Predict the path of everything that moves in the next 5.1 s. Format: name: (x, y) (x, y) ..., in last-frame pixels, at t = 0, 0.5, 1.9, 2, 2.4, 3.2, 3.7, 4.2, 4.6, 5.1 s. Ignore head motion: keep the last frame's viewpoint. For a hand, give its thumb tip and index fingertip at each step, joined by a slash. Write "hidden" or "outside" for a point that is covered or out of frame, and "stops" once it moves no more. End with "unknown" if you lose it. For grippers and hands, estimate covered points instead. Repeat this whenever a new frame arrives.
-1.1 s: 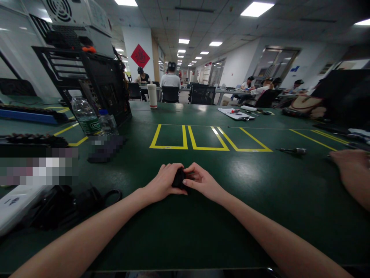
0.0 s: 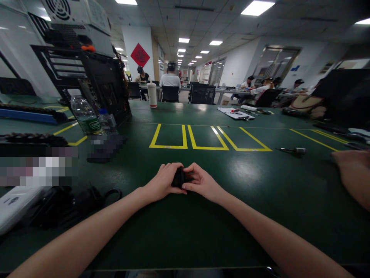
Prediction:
left hand: (186, 194)/(185, 168) (186, 194)/(186, 169) (184, 191)/(186, 167) (184, 191)/(186, 167) (181, 190)/(184, 167) (181, 189)/(185, 167) (182, 190)/(185, 168) (182, 187)/(186, 167) stops
right hand: (185, 186)/(185, 174) (185, 183)/(184, 174) (185, 184)/(185, 174) (186, 181)/(185, 174) (185, 183)/(184, 173) (185, 185)/(185, 173) (184, 182)/(184, 173) (184, 181)/(184, 172) (186, 178)/(184, 172) (185, 184)/(185, 172)

